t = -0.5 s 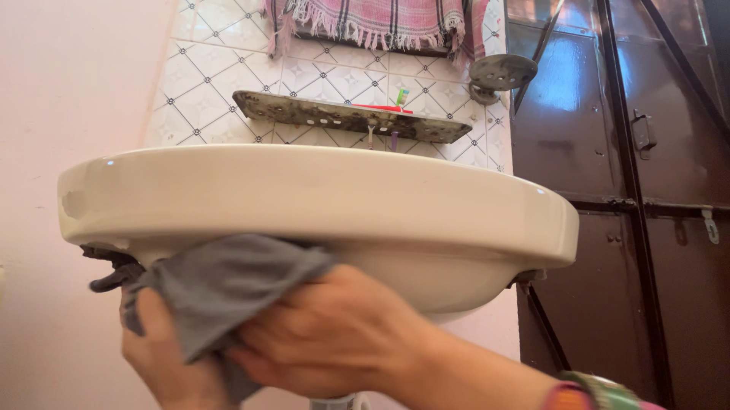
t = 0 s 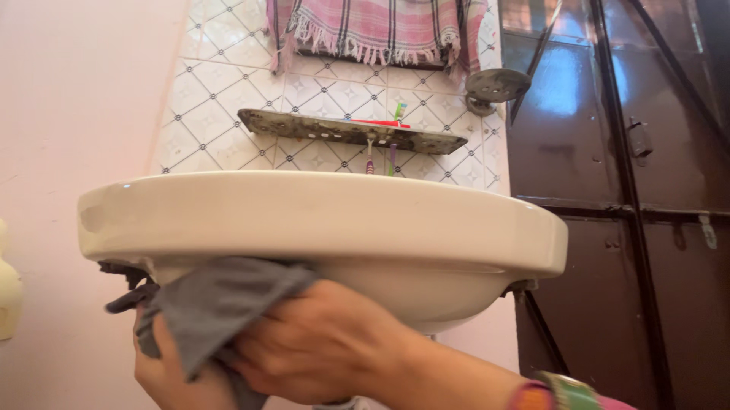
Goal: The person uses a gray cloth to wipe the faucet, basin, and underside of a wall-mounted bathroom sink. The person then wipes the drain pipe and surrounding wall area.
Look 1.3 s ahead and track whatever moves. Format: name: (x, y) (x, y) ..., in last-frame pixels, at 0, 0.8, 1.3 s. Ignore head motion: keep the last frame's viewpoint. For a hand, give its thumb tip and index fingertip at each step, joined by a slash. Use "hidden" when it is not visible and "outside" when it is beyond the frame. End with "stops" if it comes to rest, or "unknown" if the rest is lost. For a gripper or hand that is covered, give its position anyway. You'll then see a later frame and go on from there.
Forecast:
gray cloth: (217, 310) (293, 243) (403, 230)
left hand: (161, 309)/(159, 285) (293, 271)/(204, 192) (403, 252)/(371, 174)
right hand: (261, 358)/(245, 334) (327, 289)/(311, 194) (404, 261)/(437, 183)

